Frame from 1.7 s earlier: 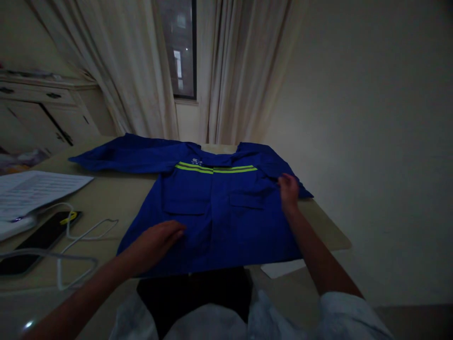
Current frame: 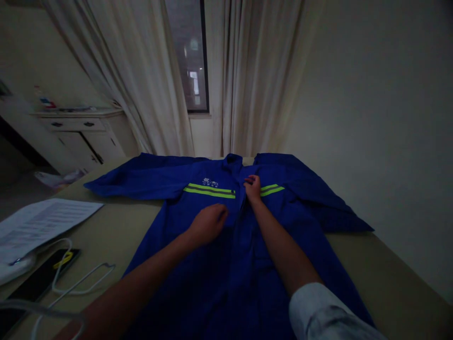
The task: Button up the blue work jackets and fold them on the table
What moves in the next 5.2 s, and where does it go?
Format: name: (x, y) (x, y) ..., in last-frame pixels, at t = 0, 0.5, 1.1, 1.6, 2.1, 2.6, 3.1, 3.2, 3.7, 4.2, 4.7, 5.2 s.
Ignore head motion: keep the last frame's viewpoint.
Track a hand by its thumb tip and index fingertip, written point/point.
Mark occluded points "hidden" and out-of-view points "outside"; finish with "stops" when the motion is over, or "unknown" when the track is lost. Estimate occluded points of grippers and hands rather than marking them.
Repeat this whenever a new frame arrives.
blue work jacket with neon yellow stripes: (236, 221) (238, 218) (237, 232) (230, 232) (231, 231) (228, 231) (228, 234) stops
left hand: (226, 215)/(229, 216) (235, 197)/(234, 188) (230, 207)/(230, 200) (224, 225)/(230, 218) (227, 227)/(230, 229) (224, 223)/(226, 224) (224, 225)/(227, 224) (228, 227)/(232, 225) (228, 230)/(230, 229) (226, 227)/(229, 227) (225, 229)/(230, 228) (226, 236)/(232, 227)
right hand: (245, 183)/(248, 176) (262, 182)/(263, 174) (254, 255)/(244, 242) (234, 231)/(236, 229) (240, 234)/(242, 233) (236, 227)/(237, 227) (236, 228)/(236, 229) (236, 227)/(236, 229) (235, 229)/(235, 230) (234, 229)/(235, 231) (233, 233)/(231, 235) (234, 230)/(234, 230)

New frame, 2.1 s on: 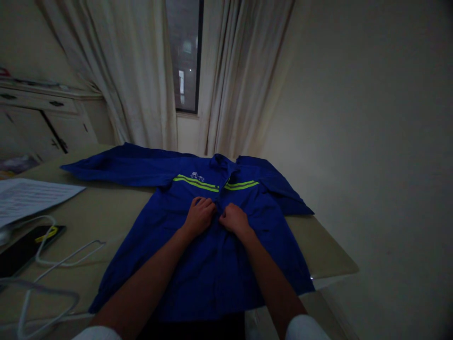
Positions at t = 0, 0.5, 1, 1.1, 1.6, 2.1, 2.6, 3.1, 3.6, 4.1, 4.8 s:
left hand: (213, 209)/(215, 211) (211, 204)/(213, 206) (210, 207)/(213, 207) (213, 209)/(216, 208) (213, 212)/(214, 211) (212, 209)/(214, 210) (211, 211)/(214, 211) (211, 217)/(216, 211) (207, 216)/(213, 209) (213, 239)/(217, 241) (213, 235)/(216, 237)
right hand: (223, 216)/(224, 216) (220, 210)/(220, 210) (219, 211)/(219, 212) (220, 211)/(219, 212) (218, 211)/(219, 213) (218, 211)/(218, 213) (217, 215)/(216, 216) (217, 213)/(218, 213) (225, 216)/(220, 209) (222, 244)/(222, 243) (221, 242)/(221, 241)

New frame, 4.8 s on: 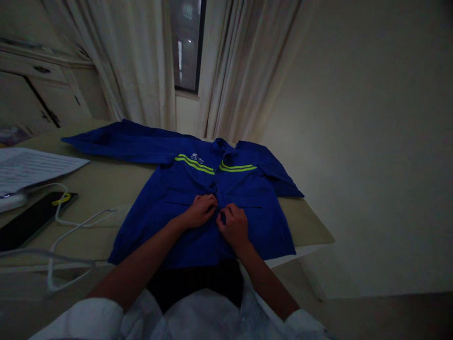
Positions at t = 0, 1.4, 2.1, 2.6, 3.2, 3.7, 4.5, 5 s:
left hand: (214, 208)/(216, 211) (213, 217)/(214, 215) (214, 218)/(215, 217) (213, 217)/(214, 218) (213, 216)/(214, 215) (220, 208)/(215, 211) (216, 213)/(214, 214) (213, 217)/(212, 218)

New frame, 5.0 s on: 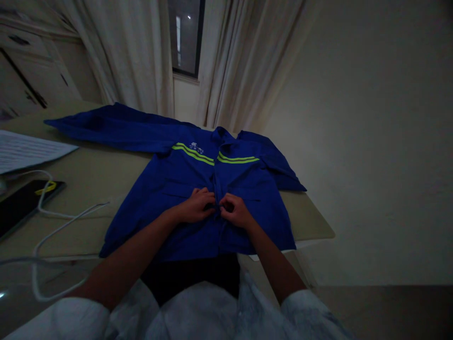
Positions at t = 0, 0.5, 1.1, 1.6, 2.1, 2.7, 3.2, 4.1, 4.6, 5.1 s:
left hand: (212, 210)/(211, 211) (211, 207)/(212, 211) (212, 208)/(212, 212) (210, 210)/(211, 211) (214, 207)/(212, 211) (217, 205)/(210, 208) (220, 206)/(208, 205) (219, 199)/(212, 202) stops

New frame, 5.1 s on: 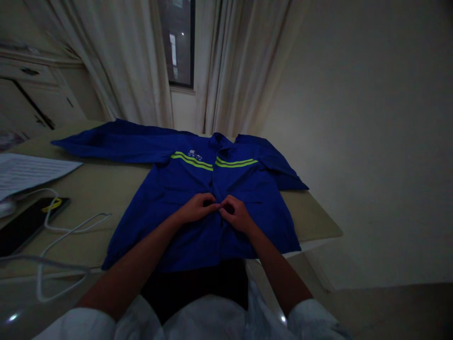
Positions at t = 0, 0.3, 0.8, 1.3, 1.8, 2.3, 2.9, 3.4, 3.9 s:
left hand: (220, 206)/(214, 209) (219, 205)/(213, 208) (220, 206)/(215, 210) (220, 204)/(213, 209) (219, 203)/(213, 208) (219, 202)/(214, 209) (218, 206)/(213, 210) (215, 198)/(213, 204) (191, 221)/(186, 203)
right hand: (219, 210)/(222, 210) (219, 210)/(223, 210) (219, 212)/(224, 211) (215, 212)/(224, 212) (214, 213)/(224, 211) (212, 219)/(213, 209) (212, 216)/(213, 215) (207, 224)/(211, 217) (242, 247)/(233, 224)

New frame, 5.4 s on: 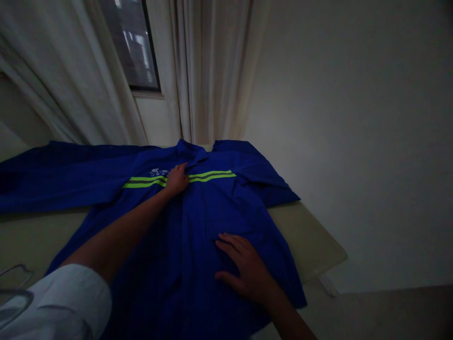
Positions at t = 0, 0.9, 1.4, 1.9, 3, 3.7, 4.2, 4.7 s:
blue work jacket with neon yellow stripes: (190, 206) (187, 218) (192, 210) (189, 210) (185, 209) (190, 209) (179, 217) (185, 220)
left hand: (187, 173)/(187, 165) (187, 205)/(185, 197) (186, 206)/(186, 196) (186, 205)/(185, 196) (185, 205)/(186, 199) (183, 205)/(184, 196) (163, 200)/(169, 188) (181, 224)/(185, 218)
right hand: (214, 281)/(214, 246) (201, 203)/(202, 202) (194, 150)/(199, 148) (192, 157)/(191, 139) (181, 168)/(178, 165) (180, 173)/(181, 166) (187, 220)/(188, 204) (193, 216)/(192, 204)

